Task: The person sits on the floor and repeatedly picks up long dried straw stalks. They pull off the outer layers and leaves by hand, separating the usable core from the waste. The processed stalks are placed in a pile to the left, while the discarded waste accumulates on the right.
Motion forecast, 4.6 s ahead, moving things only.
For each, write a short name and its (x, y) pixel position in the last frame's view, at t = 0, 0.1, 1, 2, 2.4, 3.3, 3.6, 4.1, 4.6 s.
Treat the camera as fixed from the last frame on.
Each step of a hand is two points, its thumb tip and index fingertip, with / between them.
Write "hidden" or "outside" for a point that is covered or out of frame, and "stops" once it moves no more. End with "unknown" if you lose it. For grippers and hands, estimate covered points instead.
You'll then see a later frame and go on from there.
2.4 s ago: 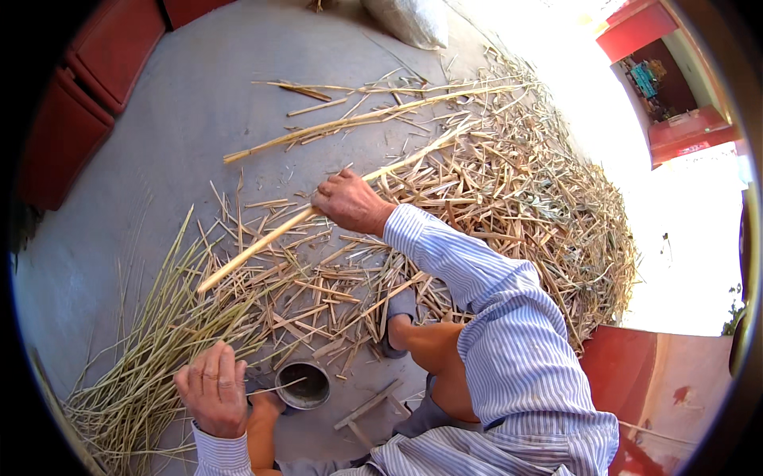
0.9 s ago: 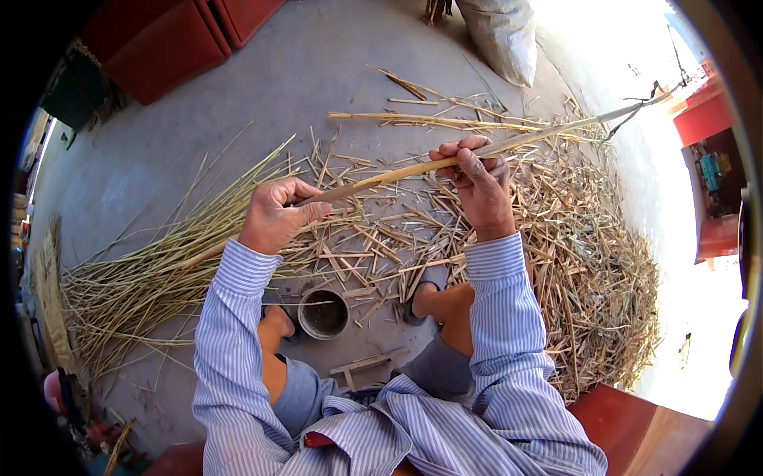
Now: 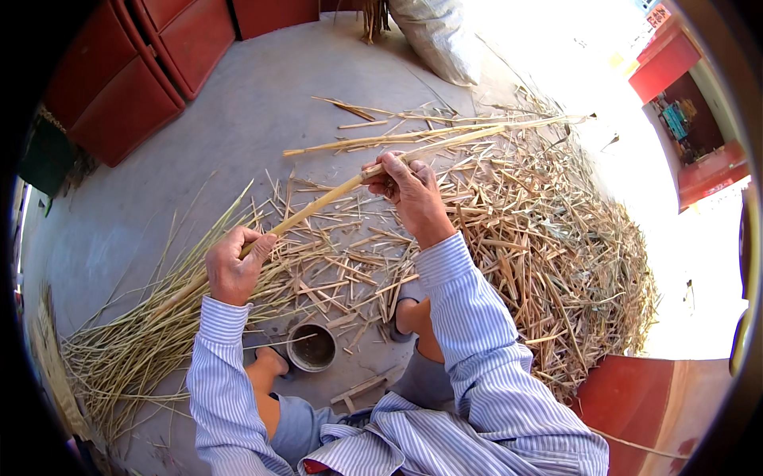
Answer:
long dried straw stalk: (346, 187) (345, 183) (326, 174) (302, 174) (308, 202) (316, 195) (278, 173) (302, 199) (298, 203)
left hand: (276, 236)/(261, 242) (268, 241)/(258, 253) (209, 252)/(195, 255) (242, 232)/(222, 238) (211, 258)/(197, 260) (271, 234)/(252, 234) (239, 222)/(223, 227) (197, 264)/(186, 276) (250, 242)/(230, 244)
right hand: (393, 153)/(377, 162) (388, 152)/(371, 160) (428, 134)/(416, 136) (448, 149)/(432, 151) (450, 133)/(436, 130) (384, 152)/(375, 161) (409, 156)/(399, 160) (461, 135)/(454, 125) (430, 136)/(420, 141)

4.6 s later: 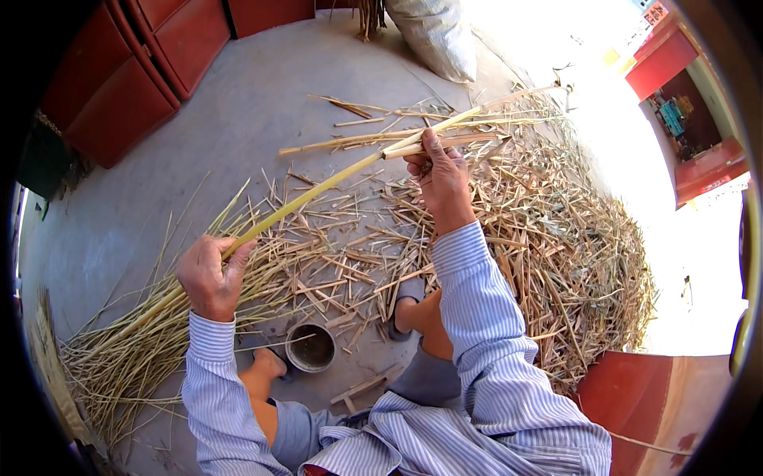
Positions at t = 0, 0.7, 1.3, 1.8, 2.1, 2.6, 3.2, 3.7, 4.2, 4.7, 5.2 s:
long dried straw stalk: (298, 201) (232, 241) (255, 235) (263, 229) (256, 244) (246, 246) (237, 267) (259, 242) (269, 238) (236, 256) (225, 258)
left hand: (249, 242)/(228, 244) (202, 274)/(188, 274) (245, 249)/(232, 256) (222, 274)/(207, 283) (225, 280)/(204, 283) (230, 269)/(213, 267) (211, 309)/(201, 308) (261, 243)/(252, 238) (269, 252)/(256, 247) (221, 273)/(210, 283) (218, 275)/(202, 280)
right hand: (432, 133)/(422, 138) (461, 128)/(450, 134) (372, 145)/(362, 151) (370, 143)/(360, 143) (366, 150)/(358, 158) (343, 167)/(337, 169) (385, 133)/(377, 135) (338, 160)/(338, 170) (351, 158)/(342, 164) (384, 138)/(373, 144) (453, 145)/(442, 148)

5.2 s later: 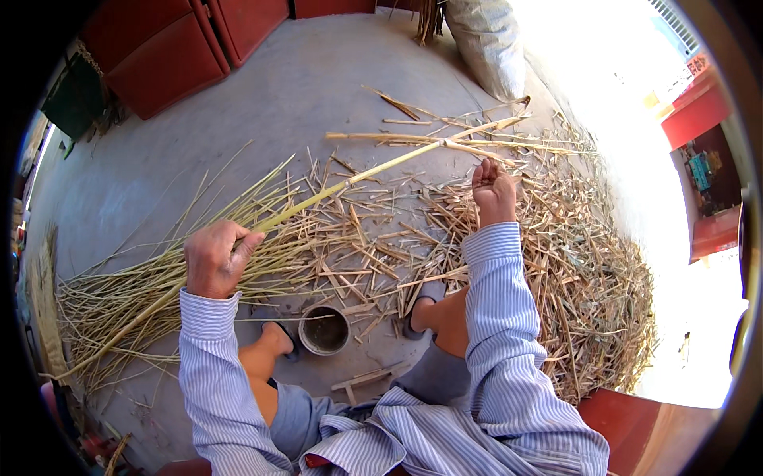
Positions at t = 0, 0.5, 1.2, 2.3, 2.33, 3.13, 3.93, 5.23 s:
long dried straw stalk: (272, 221) (278, 247) (307, 241) (332, 218) (332, 217) (301, 227) (341, 223) (311, 226)
dried husk with folded leaf: hidden hidden (463, 118) (447, 154) (448, 154) (454, 142) (426, 152) (266, 107)
left hand: (261, 237)/(242, 240) (253, 275)/(243, 267) (310, 244)/(301, 249) (342, 214)/(337, 218) (340, 213)/(335, 216) (310, 230)/(300, 233) (369, 211)/(360, 207) (269, 168)/(258, 171)
right hand: (497, 158)/(487, 159) (443, 142)/(436, 144) (429, 145)/(424, 140) (403, 170)/(399, 170) (403, 171)/(398, 170) (432, 144)/(423, 151) (443, 144)/(426, 150) (427, 157)/(417, 161)

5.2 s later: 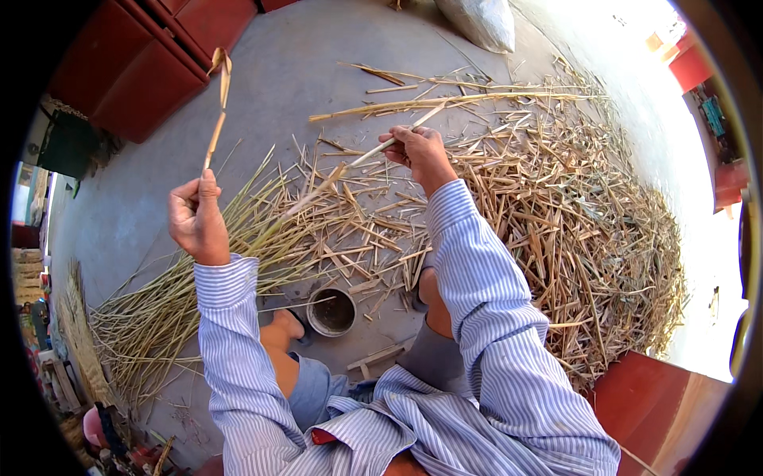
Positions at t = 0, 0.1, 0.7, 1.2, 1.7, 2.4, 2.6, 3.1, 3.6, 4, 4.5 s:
long dried straw stalk: (286, 215) (299, 234) (291, 203) (295, 206) (301, 213) (284, 248) (287, 252) (300, 230) (279, 261) (305, 222) (300, 225)
dried husk with folded leaf: (222, 113) (244, 120) (328, 147) stops
left hand: (223, 173)/(217, 177) (223, 173)/(211, 174) (304, 197)/(297, 195) (301, 202)/(307, 209) (315, 207)/(315, 207) (265, 192)/(271, 202) (298, 198)/(300, 207) (322, 214)/(325, 225) (263, 191)/(261, 199) (317, 210)/(315, 205) (320, 209)/(319, 215)
right hand: (395, 124)/(387, 131) (402, 121)/(394, 127) (385, 107)/(380, 116) (377, 106)/(368, 107) (381, 130)/(371, 122) (406, 153)/(399, 151) (409, 139)/(399, 131) (389, 164)/(383, 166) (414, 159)/(404, 152) (376, 130)/(368, 126) (368, 137)/(365, 135)

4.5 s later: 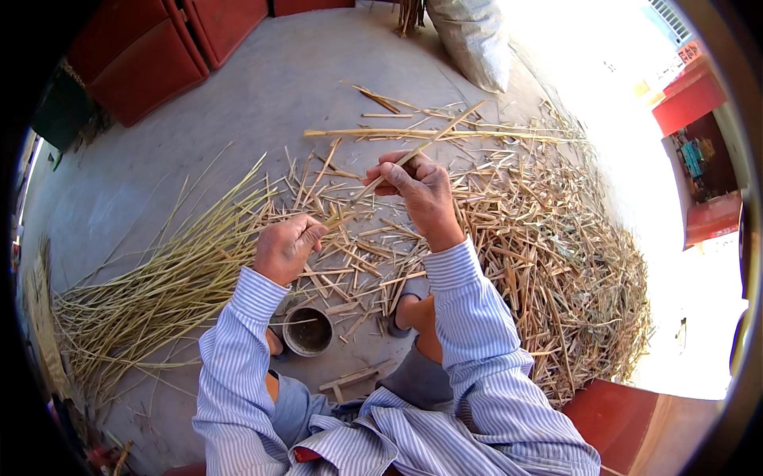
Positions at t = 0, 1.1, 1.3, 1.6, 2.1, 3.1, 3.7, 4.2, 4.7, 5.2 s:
long dried straw stalk: (304, 240) (302, 229) (303, 255) (315, 231) (301, 232) (295, 231) (246, 299) (230, 307) (176, 277) (176, 298)
left hand: (325, 227)/(320, 233) (310, 222)/(306, 226) (294, 198)/(291, 203) (364, 204)/(352, 197) (336, 187)/(313, 171) (353, 190)/(344, 193) (358, 199)/(344, 200) (297, 252)/(299, 247) (272, 247)/(263, 251) (264, 266)/(260, 257)
right hand: (386, 162)/(380, 159) (444, 133)/(432, 134) (445, 136)/(434, 140) (420, 136)/(411, 144) (406, 145)/(398, 153) (375, 156)/(377, 169) (403, 174)/(406, 150) (452, 123)/(446, 126) (463, 151)/(458, 153) (298, 207)/(298, 213)

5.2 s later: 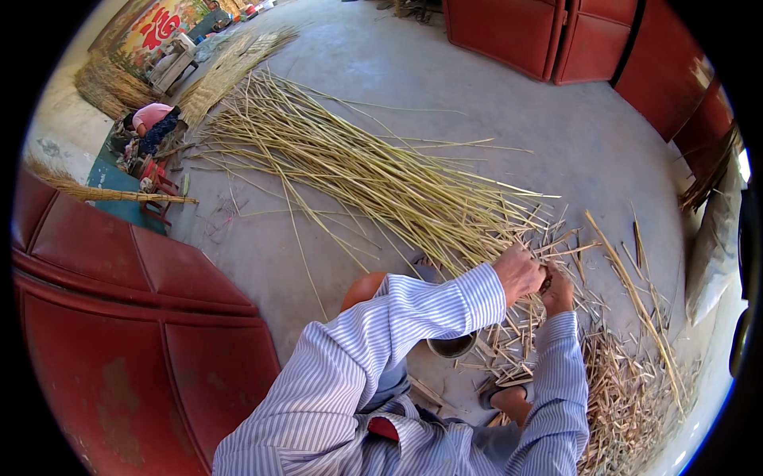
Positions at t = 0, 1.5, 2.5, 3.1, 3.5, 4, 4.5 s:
thick dried straw stalk: (632, 289) (616, 312) (604, 358) (613, 308) (599, 290) (615, 303) (595, 289)
brown husk strip: hidden hidden (590, 321) (606, 292) (660, 267) hidden hidden
left hand: (521, 278)/(525, 270) (493, 256)/(498, 243) (569, 311)/(573, 294) (588, 289)/(605, 277) (618, 276)/(624, 260) (603, 297)/(607, 279) (599, 288)/(599, 267)
right hand: (554, 261)/(550, 264) (598, 270)/(601, 266) (599, 338)/(615, 326) (646, 331)/(639, 327) (644, 315)/(636, 317) (640, 312)/(633, 309) (654, 339)/(650, 334)

